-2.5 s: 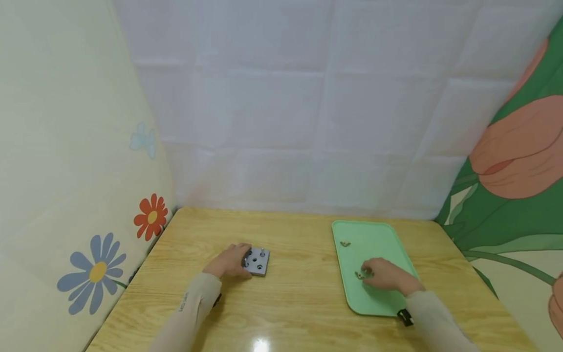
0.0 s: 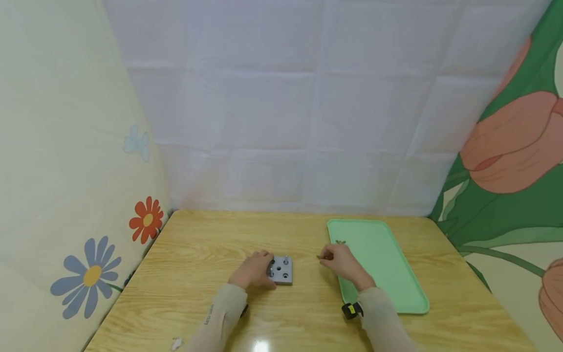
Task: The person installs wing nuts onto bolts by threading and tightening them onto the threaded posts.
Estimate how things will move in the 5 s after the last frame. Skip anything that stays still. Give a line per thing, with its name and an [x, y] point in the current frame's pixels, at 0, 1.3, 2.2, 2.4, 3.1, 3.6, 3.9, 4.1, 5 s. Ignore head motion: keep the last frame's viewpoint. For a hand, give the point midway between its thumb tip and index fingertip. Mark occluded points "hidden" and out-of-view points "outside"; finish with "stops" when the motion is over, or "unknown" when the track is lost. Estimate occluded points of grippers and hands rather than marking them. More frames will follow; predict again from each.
gray square block with bolts: [280, 270] [291, 272] stops
metal wing nut: [319, 257] [297, 257] stops
left hand: [277, 273] [289, 276] stops
right hand: [323, 263] [299, 261] stops

